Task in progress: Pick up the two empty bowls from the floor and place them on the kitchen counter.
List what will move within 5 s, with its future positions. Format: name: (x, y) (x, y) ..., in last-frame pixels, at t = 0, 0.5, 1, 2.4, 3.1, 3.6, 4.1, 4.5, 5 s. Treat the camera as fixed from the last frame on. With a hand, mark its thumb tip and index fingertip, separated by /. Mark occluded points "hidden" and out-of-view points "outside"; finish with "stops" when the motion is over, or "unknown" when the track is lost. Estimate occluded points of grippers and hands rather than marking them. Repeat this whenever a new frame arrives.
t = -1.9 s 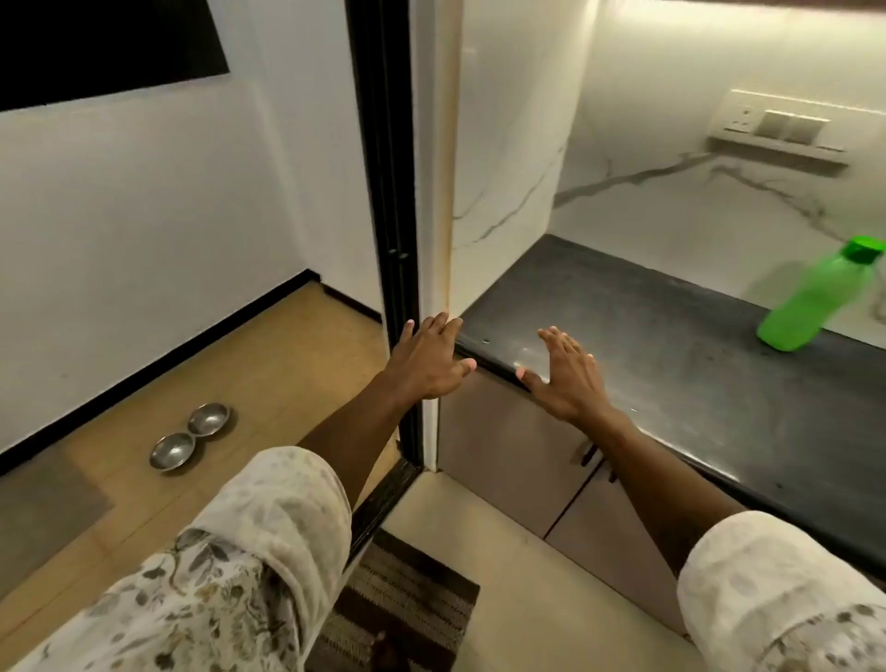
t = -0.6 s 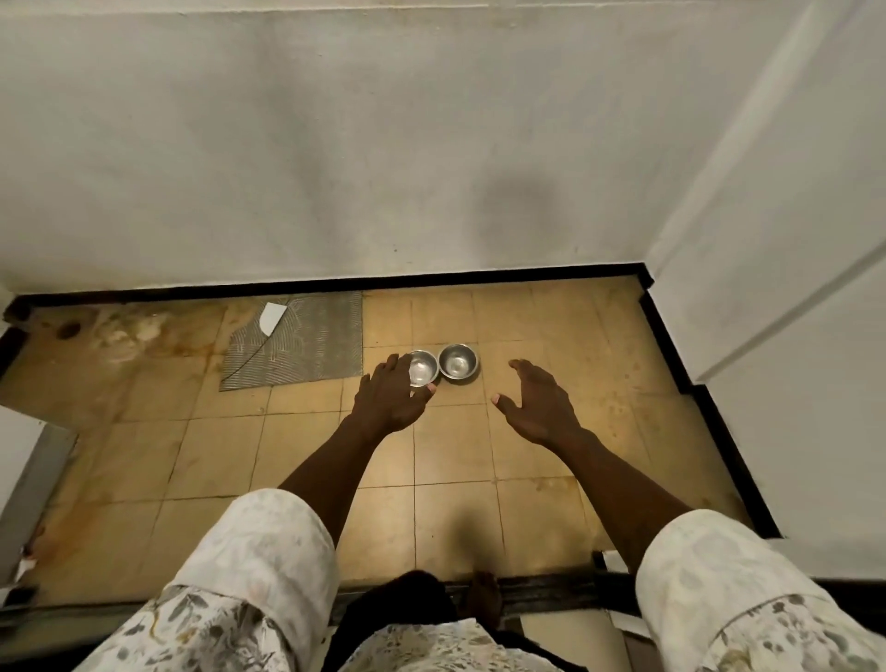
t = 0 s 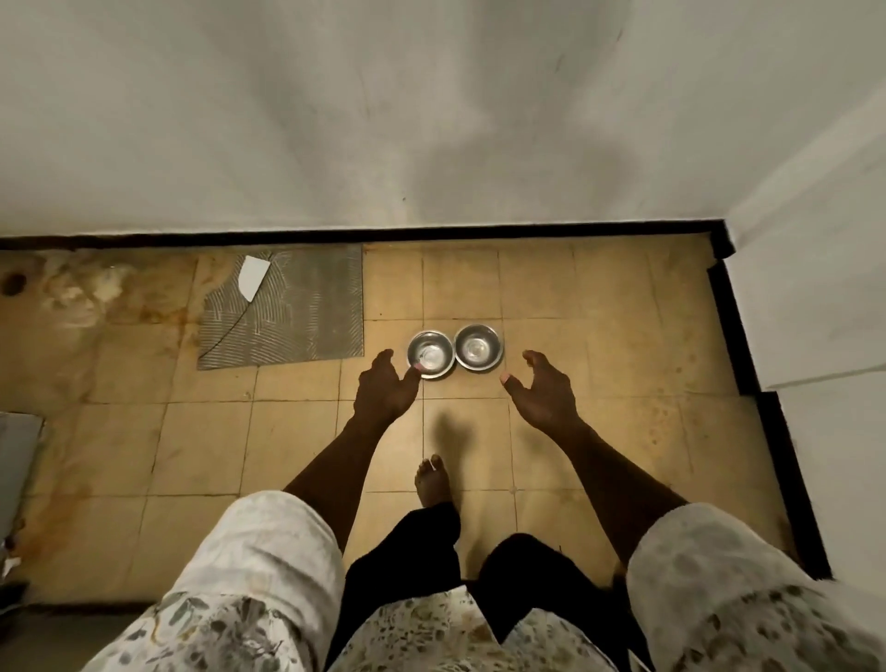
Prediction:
steel bowl: (431, 353) (431, 353) (429, 352) (422, 325) (483, 325) (588, 417) outside outside outside
steel bowl: (478, 348) (478, 348) (477, 345) (507, 325) (606, 380) (669, 545) outside outside outside
left hand: (419, 362)/(388, 354) (422, 355)/(415, 368) (430, 370)/(428, 377) (415, 359)/(407, 348) (445, 357)/(451, 339) (541, 423)/(559, 412) (636, 661)/(661, 662) outside outside
right hand: (501, 373)/(523, 357) (486, 345)/(491, 348) (481, 357)/(487, 364) (518, 351)/(527, 338) (606, 424)/(629, 410) (637, 602)/(651, 599) outside outside outside

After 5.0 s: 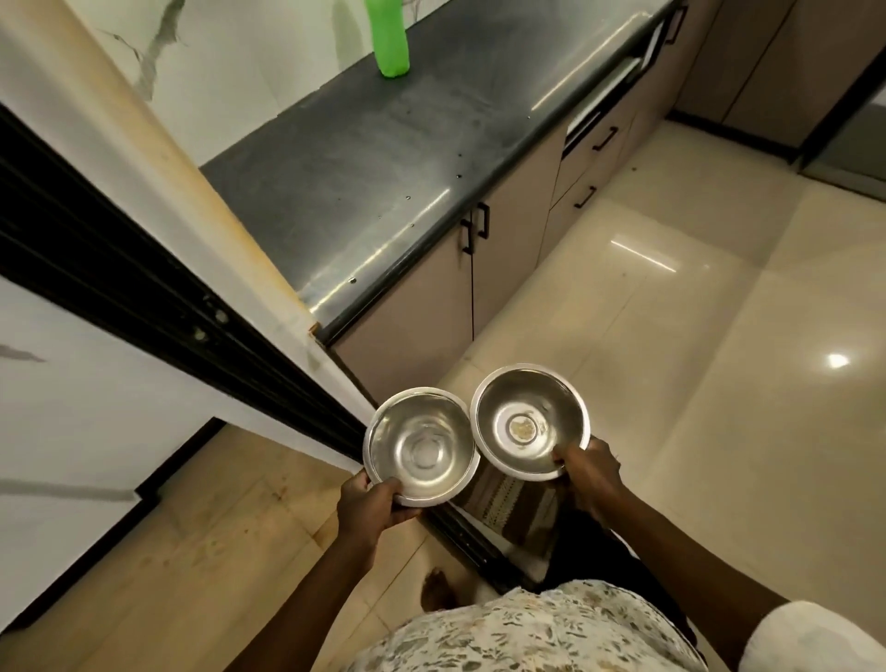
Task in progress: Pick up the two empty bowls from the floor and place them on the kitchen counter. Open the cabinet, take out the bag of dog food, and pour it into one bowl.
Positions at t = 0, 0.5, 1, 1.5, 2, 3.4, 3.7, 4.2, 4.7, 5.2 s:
steel bowl: (421, 446) (503, 298) (480, 187) (447, 129) (436, 113) (425, 114) stops
steel bowl: (530, 423) (593, 249) (557, 147) (503, 93) (487, 78) (474, 75) stops
left hand: (405, 483)/(398, 467) (503, 336)/(492, 329) (485, 216)/(474, 212) (462, 150)/(450, 154) (457, 129)/(442, 136) (491, 102)/(456, 127) (520, 62)/(478, 74) outside outside outside
right hand: (560, 442)/(563, 443) (626, 272)/(622, 266) (582, 165)/(580, 166) (531, 108)/(528, 112) (514, 85)/(512, 87) (514, 64)/(518, 80) (532, 35)/(518, 37) outside outside outside

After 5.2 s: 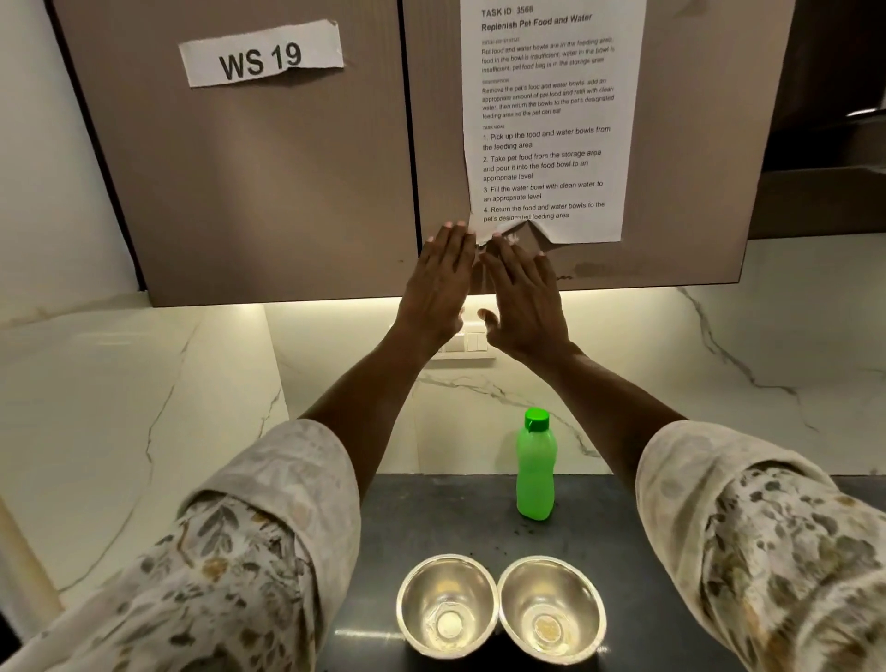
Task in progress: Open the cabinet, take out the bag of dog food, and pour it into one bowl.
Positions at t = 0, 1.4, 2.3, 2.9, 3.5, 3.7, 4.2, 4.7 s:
brown cabinet door with instruction sheet: (588, 132) (624, 102) (730, 70) (864, 105) stops
left hand: (450, 301)/(464, 233) (532, 350)/(460, 256) (651, 426)/(663, 303) (595, 355)/(557, 253) (527, 269)/(477, 202) (524, 246)/(475, 189) (508, 187)/(458, 206) (522, 212)/(511, 212)
right hand: (488, 316)/(491, 255) (542, 334)/(589, 256) (829, 376)/(783, 381) (661, 313)/(709, 253) (558, 251)/(605, 207) (550, 219)/(587, 185) (534, 201)/(570, 177) (542, 223)/(541, 214)

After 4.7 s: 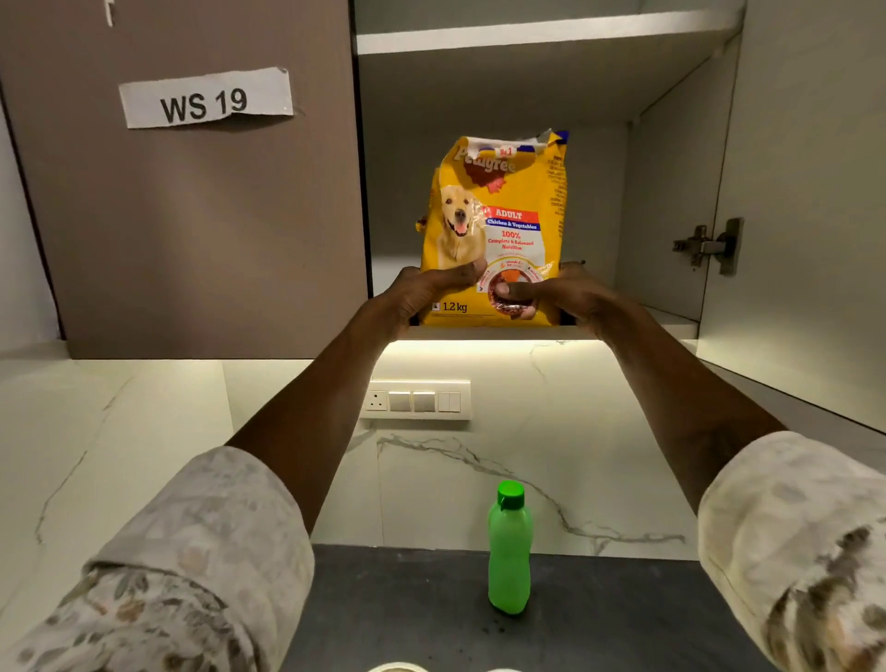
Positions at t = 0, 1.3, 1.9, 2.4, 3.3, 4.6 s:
yellow dog food bag: (494, 231) (445, 521) (487, 550) (517, 550) (559, 605) (578, 664)
left hand: (482, 275)/(476, 272) (419, 418)/(413, 431) (428, 560)/(394, 522) (504, 638)/(485, 593) outside outside
right hand: (506, 286)/(508, 275) (474, 579)/(485, 529) (516, 601)/(517, 556) (567, 582)/(536, 569) (595, 655)/(576, 615) outside/(605, 637)

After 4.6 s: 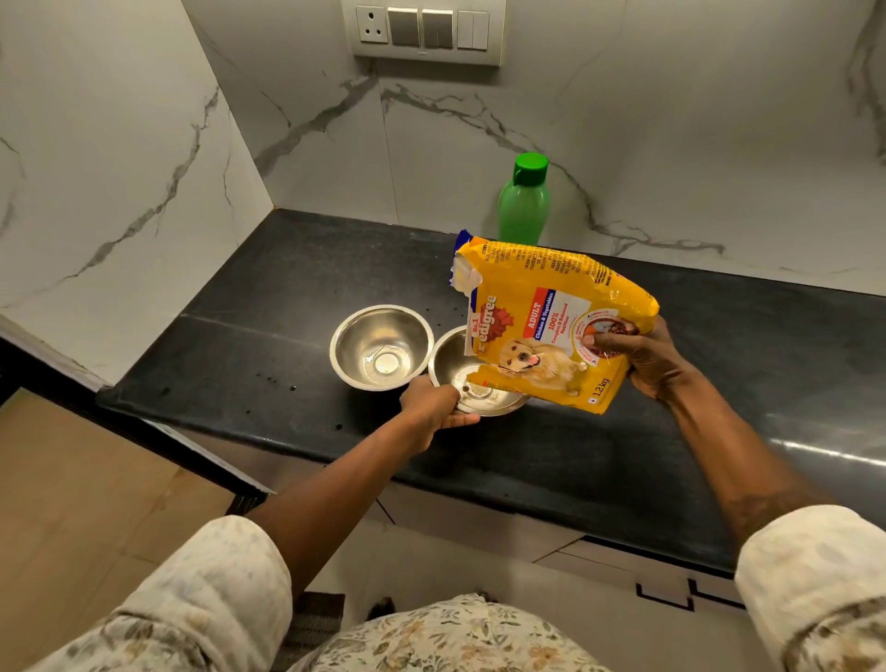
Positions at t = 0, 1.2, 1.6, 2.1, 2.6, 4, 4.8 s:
yellow dog food bag: (548, 321) (552, 313) (552, 313) (556, 300) (544, 299) (570, 268) (566, 229)
left hand: (455, 401)/(457, 388) (459, 401)/(460, 390) (458, 404)/(460, 390) (458, 400)/(459, 390) (462, 400)/(460, 391) (525, 369)/(508, 323) (489, 307)/(473, 223)
right hand: (588, 344)/(586, 308) (600, 330)/(596, 289) (600, 328)/(598, 284) (604, 315)/(602, 270) (593, 310)/(590, 265) (585, 322)/(594, 293) (563, 297)/(575, 265)

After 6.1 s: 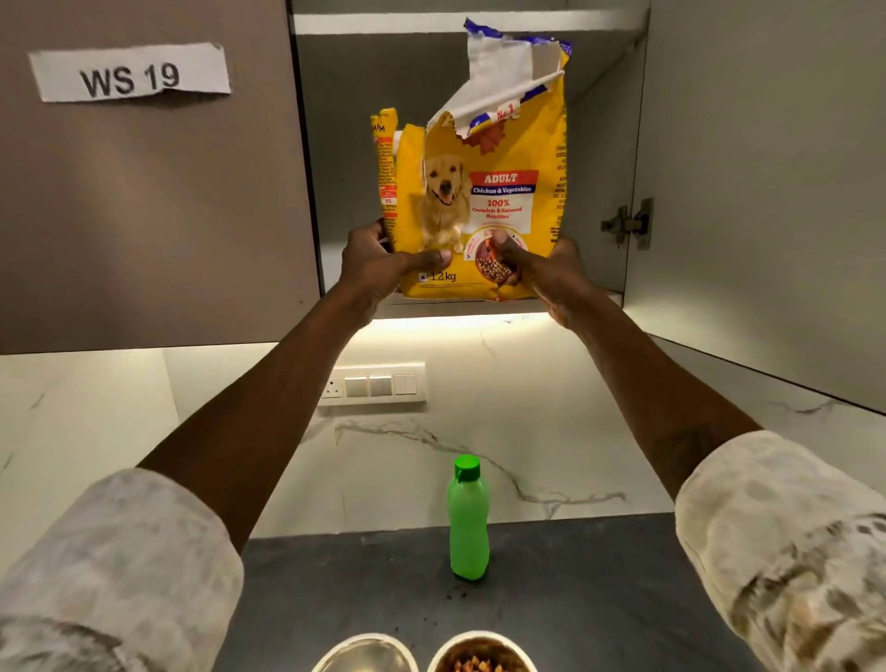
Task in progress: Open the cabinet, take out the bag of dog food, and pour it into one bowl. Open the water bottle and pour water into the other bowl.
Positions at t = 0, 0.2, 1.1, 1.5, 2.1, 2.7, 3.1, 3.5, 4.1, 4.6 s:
yellow dog food bag: (478, 187) (477, 194) (455, 283) hidden hidden hidden hidden hidden hidden hidden
green water bottle: (468, 520) (468, 520) (468, 520) (468, 520) (468, 520) (458, 504) (406, 506) (331, 571) (268, 655) outside
green bottle cap: (468, 467) (468, 467) (468, 467) (468, 467) (468, 467) (461, 467) (419, 457) (366, 497) (333, 558) (321, 579)
left hand: (446, 253)/(414, 228) (448, 254)/(421, 232) (416, 337)/(385, 305) (439, 537)/(439, 512) (469, 532)/(442, 507) (484, 512)/(455, 498) (431, 512)/(403, 485) (372, 566)/(348, 521) (330, 627)/(310, 567) (298, 670)/(304, 592)
right hand: (495, 238)/(504, 225) (491, 242)/(497, 232) (496, 295)/(512, 288) (455, 501)/(457, 482) (462, 512)/(475, 502) (441, 469)/(472, 467) (396, 463)/(429, 465) (350, 520)/(351, 472) (284, 544)/(339, 546) (326, 617)/(289, 558)

